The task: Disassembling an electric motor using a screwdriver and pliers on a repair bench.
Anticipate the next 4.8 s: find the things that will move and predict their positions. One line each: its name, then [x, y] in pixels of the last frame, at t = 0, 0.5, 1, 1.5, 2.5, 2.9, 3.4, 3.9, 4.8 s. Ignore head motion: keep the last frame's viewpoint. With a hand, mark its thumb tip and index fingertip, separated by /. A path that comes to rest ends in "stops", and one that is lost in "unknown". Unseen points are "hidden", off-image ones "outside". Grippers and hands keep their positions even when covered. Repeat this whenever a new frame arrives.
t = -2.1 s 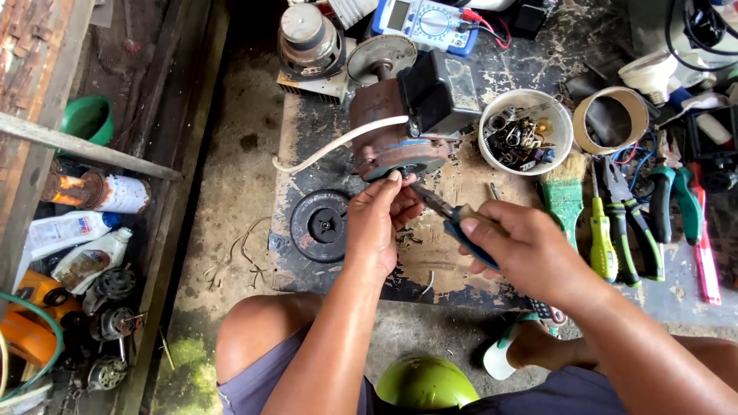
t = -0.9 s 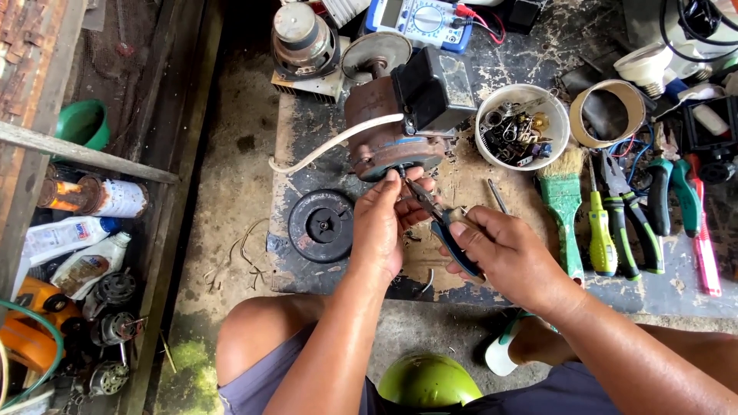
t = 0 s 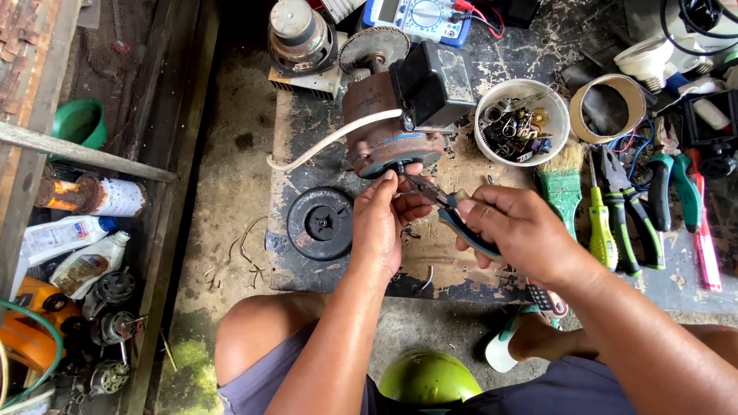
blue-handled long-nose pliers: [450, 206] [468, 194] [480, 216] [548, 207] [578, 199] stops
small screw with washer: hidden hidden hidden [460, 207] [460, 207] [460, 207] [443, 206] [408, 189] [408, 180]
right hand: [460, 202]/[462, 232] [480, 198]/[478, 217] [492, 224]/[500, 247] [562, 220]/[568, 246] [582, 228]/[597, 208] [499, 226]/[498, 215] [446, 209]/[448, 205] [409, 190]/[412, 189] [413, 180]/[416, 179]

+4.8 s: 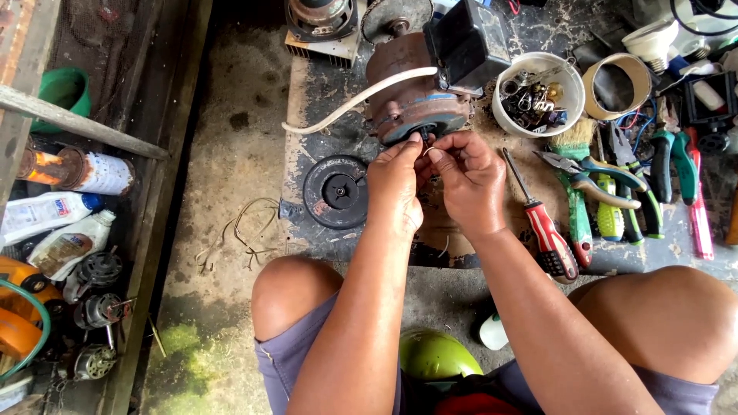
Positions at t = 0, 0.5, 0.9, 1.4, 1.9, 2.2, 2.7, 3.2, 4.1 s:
stars-and-stripes screwdriver: [537, 214] [537, 214] [537, 214] [537, 214] [514, 228] [489, 231] [477, 226] [476, 226] [454, 232]
left hand: [420, 131]/[427, 135] [422, 133]/[428, 139] [426, 138]/[430, 137] [437, 141]/[433, 139] [431, 143]/[433, 136] [428, 143]/[431, 137] [428, 143]/[431, 136] [429, 144]/[431, 138] [427, 137]/[436, 138]
right hand: [435, 148]/[439, 146] [432, 147]/[439, 148] [430, 147]/[434, 151] [493, 218]/[507, 196] [518, 261]/[527, 229] [501, 263]/[507, 234] [492, 262]/[498, 233] [490, 262]/[495, 234] [459, 261]/[470, 259]

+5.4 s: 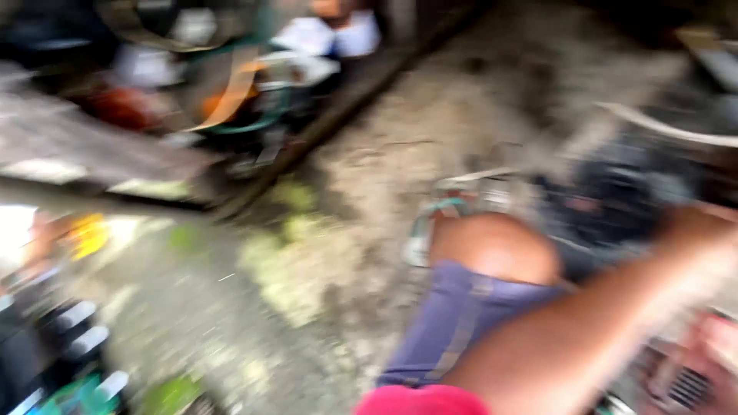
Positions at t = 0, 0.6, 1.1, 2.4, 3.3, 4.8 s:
stars-and-stripes screwdriver: [695, 363] [723, 333] [726, 340] [731, 340] outside [729, 334]
right hand: [676, 323]/[663, 310] outside/[685, 334] [707, 364]/[720, 364] [711, 360]/[728, 367] outside/[724, 360] [733, 363]/[694, 344]

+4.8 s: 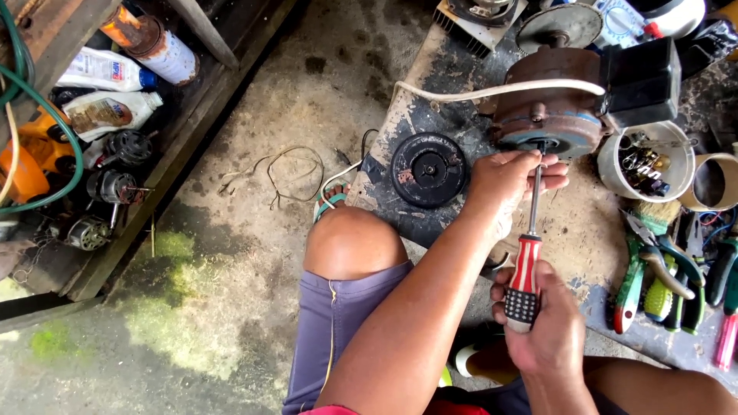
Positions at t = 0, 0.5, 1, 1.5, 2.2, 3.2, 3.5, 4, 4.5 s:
right hand: [537, 269]/[513, 265] [541, 265]/[511, 261] [516, 272]/[526, 265] [529, 277]/[530, 268] [529, 267]/[511, 262] [534, 267]/[523, 258] [545, 265]/[518, 262] [538, 267]/[530, 265] [524, 267]/[534, 255]

